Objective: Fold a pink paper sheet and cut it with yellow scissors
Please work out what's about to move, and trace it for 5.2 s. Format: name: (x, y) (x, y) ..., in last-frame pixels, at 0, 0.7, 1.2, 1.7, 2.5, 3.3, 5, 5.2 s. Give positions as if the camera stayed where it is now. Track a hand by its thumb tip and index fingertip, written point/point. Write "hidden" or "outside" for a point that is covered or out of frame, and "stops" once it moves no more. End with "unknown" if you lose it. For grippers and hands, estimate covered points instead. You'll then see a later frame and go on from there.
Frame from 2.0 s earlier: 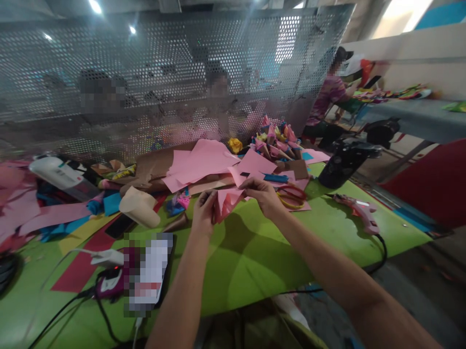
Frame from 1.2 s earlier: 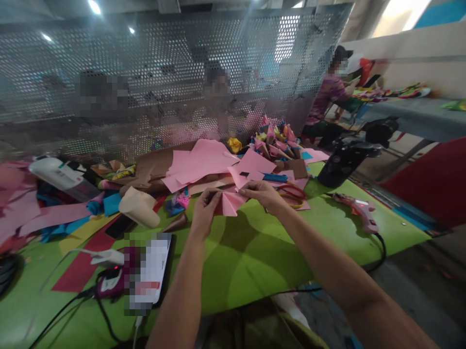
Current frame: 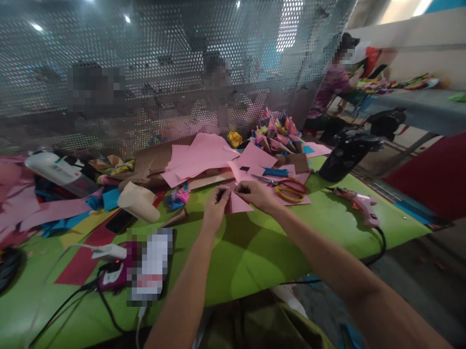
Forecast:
folded pink paper sheet: (237, 201) (237, 198) (227, 193) (227, 194) (228, 191) (229, 193) (233, 195) (235, 198)
left hand: (229, 190)/(229, 193) (229, 189)/(228, 198) (216, 185)/(215, 193) (217, 186)/(216, 194) (229, 192)/(228, 192) (232, 194)/(230, 201) (234, 193)/(235, 186) (236, 193)/(235, 187)
right hand: (232, 194)/(236, 197) (236, 199)/(240, 199) (240, 182)/(240, 190) (237, 194)/(241, 193) (236, 189)/(240, 192) (235, 192)/(238, 192) (234, 187)/(236, 191) (234, 188)/(237, 191)

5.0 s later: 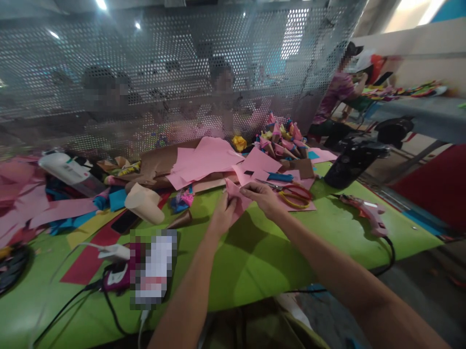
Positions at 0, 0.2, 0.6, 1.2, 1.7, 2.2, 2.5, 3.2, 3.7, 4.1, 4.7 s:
folded pink paper sheet: (237, 199) (239, 202) (242, 205) (232, 192) (238, 184) (233, 188) (235, 185) (242, 200) stops
left hand: (239, 197)/(239, 190) (241, 197)/(240, 191) (240, 203)/(244, 195) (233, 193)/(234, 199) (243, 199)/(241, 201) (238, 197)/(237, 196) (237, 196)/(237, 197) (240, 203)/(241, 206) (235, 204)/(238, 204) (237, 203)/(237, 207) (240, 202)/(241, 203)
right hand: (239, 191)/(241, 195) (239, 192)/(242, 195) (237, 192)/(243, 195) (237, 194)/(245, 201) (244, 188)/(251, 195) (239, 194)/(248, 199) (236, 196)/(246, 199) (241, 188)/(248, 192) (242, 189)/(245, 185) (241, 190)/(244, 191) (240, 189)/(251, 195)

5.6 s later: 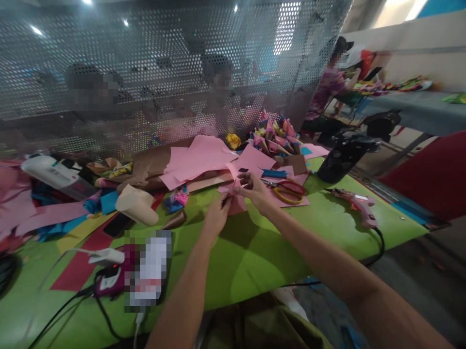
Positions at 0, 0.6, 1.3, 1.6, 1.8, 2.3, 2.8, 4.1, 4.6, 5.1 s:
folded pink paper sheet: (236, 198) (230, 194) (227, 192) (233, 199) (235, 201) (235, 199) (237, 199) (243, 187) (245, 184) (229, 188)
left hand: (231, 198)/(236, 194) (227, 194)/(230, 196) (224, 192)/(226, 199) (231, 196)/(235, 196) (233, 197)/(236, 197) (230, 198)/(234, 199) (231, 199)/(235, 195) (232, 198)/(233, 207) (233, 196)/(234, 199) (214, 187)/(214, 192)
right hand: (233, 188)/(238, 181) (234, 187)/(236, 192) (230, 194)/(234, 195) (233, 190)/(237, 192) (234, 189)/(239, 191) (236, 185)/(243, 182) (237, 184)/(241, 185) (248, 176)/(255, 182) (252, 173)/(257, 179) (238, 184)/(241, 184)

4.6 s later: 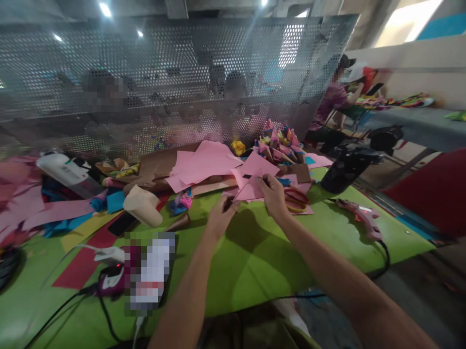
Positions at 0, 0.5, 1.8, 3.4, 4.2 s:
folded pink paper sheet: (250, 190) (234, 193) (217, 196) (227, 203) (227, 202)
yellow-handled scissors: (292, 199) (292, 199) (292, 199) (301, 206) hidden
left hand: (238, 201)/(238, 204) (220, 191)/(219, 196) (208, 186)/(210, 192) (219, 191)/(220, 200) (217, 190)/(218, 201)
right hand: (258, 179)/(262, 186) (244, 190)/(246, 190) (247, 184)/(249, 190) (299, 210)/(292, 193) unknown

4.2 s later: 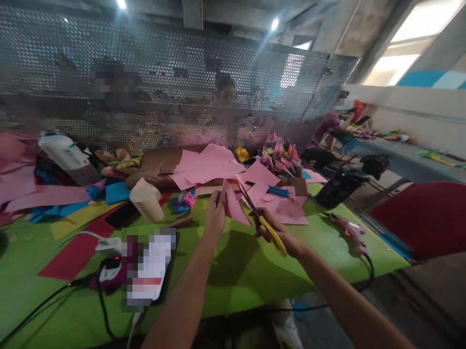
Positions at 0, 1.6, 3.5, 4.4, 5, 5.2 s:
folded pink paper sheet: (234, 204) (235, 205) (241, 208) (241, 197) (231, 194) (231, 194)
yellow-handled scissors: hidden (257, 223) hidden (265, 203) (267, 221) (265, 221)
left hand: (225, 191)/(225, 202) (224, 192)/(226, 202) (235, 197)/(236, 204) (247, 204)/(241, 207) (238, 197)/(233, 200) (236, 198)/(232, 204)

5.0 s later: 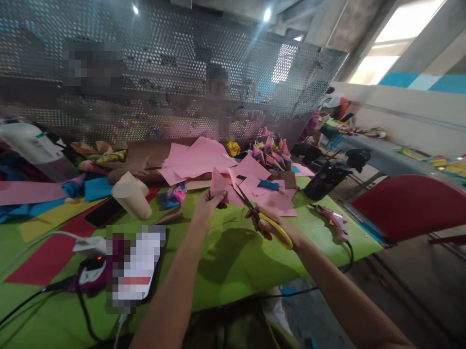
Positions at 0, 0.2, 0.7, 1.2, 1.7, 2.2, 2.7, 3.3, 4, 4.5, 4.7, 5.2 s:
folded pink paper sheet: (222, 188) (222, 189) (222, 188) (221, 188) (222, 189) (225, 192) (225, 192) (230, 195) (229, 195) (231, 196) stops
left hand: (229, 192)/(224, 195) (227, 193)/(223, 198) (229, 192)/(223, 199) (229, 192)/(224, 197) (230, 194)/(225, 198) (233, 196)/(227, 199) (233, 196)/(228, 198) (237, 201)/(232, 202) (235, 199)/(231, 201) (236, 201)/(232, 202) stops
right hand: (257, 222)/(248, 218) (255, 224)/(246, 221) (252, 223)/(246, 222) (250, 222)/(246, 223) (250, 224)/(246, 221) (245, 221)/(245, 220) (248, 222)/(245, 219) (246, 219)/(249, 220) stops

